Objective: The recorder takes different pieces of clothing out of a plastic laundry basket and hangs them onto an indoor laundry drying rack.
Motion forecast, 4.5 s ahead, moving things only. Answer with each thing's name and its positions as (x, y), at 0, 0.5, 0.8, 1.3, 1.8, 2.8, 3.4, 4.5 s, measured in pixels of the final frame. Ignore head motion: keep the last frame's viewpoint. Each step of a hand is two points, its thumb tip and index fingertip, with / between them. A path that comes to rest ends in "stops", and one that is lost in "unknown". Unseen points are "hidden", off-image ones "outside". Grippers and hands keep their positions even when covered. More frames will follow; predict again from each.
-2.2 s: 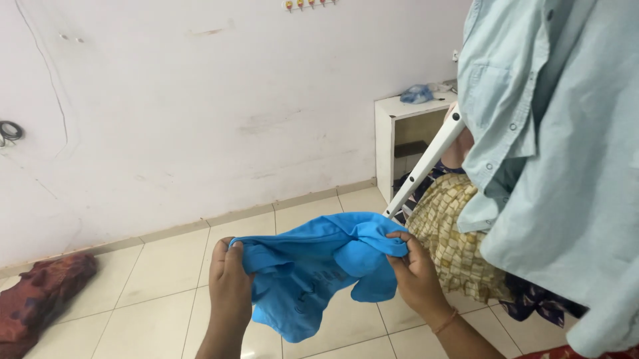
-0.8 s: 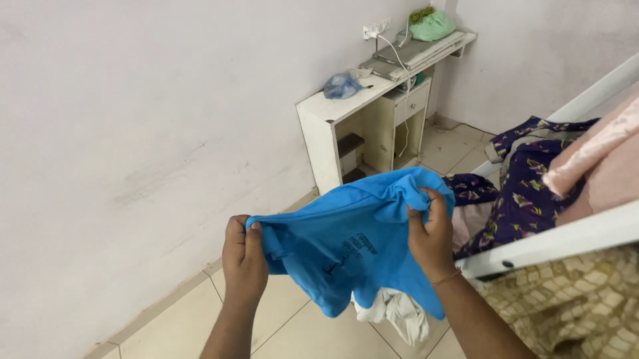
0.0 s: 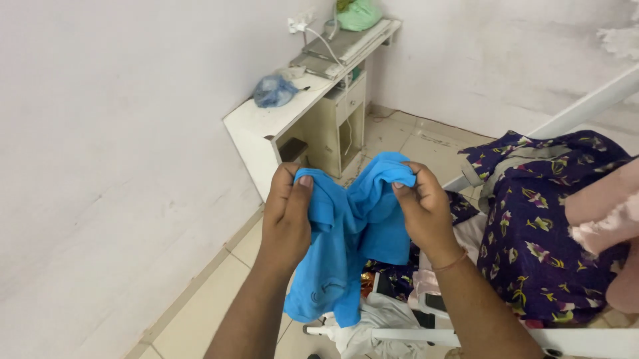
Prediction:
bright blue T-shirt: (344, 231) (389, 203) (415, 202) (448, 248) (428, 266) (409, 273) (398, 273) (394, 276)
left hand: (306, 178)/(313, 184) (358, 198)/(353, 176) (365, 232)/(371, 219) (428, 271)/(429, 258) (446, 310)/(459, 293) (409, 310)/(414, 292) (390, 301)/(403, 289) (420, 316)/(420, 287)
right hand: (396, 183)/(394, 169) (429, 169)/(439, 160) (437, 181)/(458, 173) (447, 202)/(486, 186) (421, 242)/(469, 234) (419, 271)/(460, 282) (412, 275)/(447, 286) (406, 278)/(451, 281)

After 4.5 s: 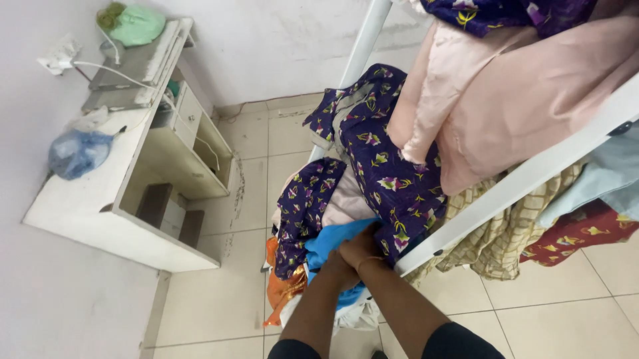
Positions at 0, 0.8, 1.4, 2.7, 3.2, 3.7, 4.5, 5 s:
left hand: (371, 270)/(359, 244) (376, 289)/(362, 270) (453, 344)/(459, 335) outside outside outside outside outside/(635, 91)
right hand: (344, 244)/(380, 221) (331, 277)/(338, 255) (453, 352)/(452, 309) outside outside outside outside outside

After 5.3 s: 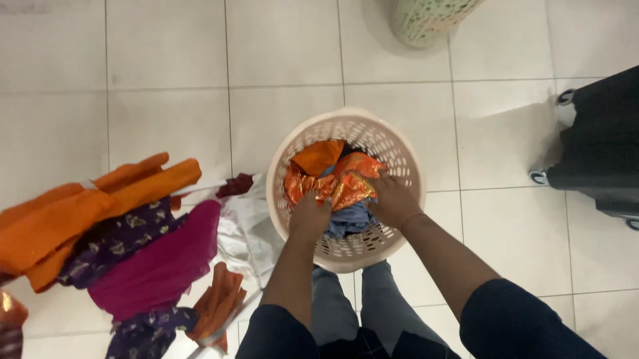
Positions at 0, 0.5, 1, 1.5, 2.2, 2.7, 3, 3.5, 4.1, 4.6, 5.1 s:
shiny orange cloth with gold pattern: (337, 182) (337, 182) (326, 182) (330, 182) (367, 164) (378, 100) (348, 125) (419, 132) (310, 287) outside outside
left hand: (330, 200)/(316, 193) (342, 205)/(329, 193) (340, 204)/(330, 204) (353, 202)/(338, 192) (338, 174)/(328, 174) (287, 150)/(280, 142) (317, 84)/(301, 65) (550, 32)/outside outside/(361, 306) outside outside
right hand: (369, 206)/(369, 179) (366, 211)/(364, 190) (357, 203)/(356, 178) (357, 201)/(356, 194) (399, 152)/(373, 138) (492, 13)/outside (431, 111)/outside (395, 138)/(367, 90) outside/(225, 298) outside outside

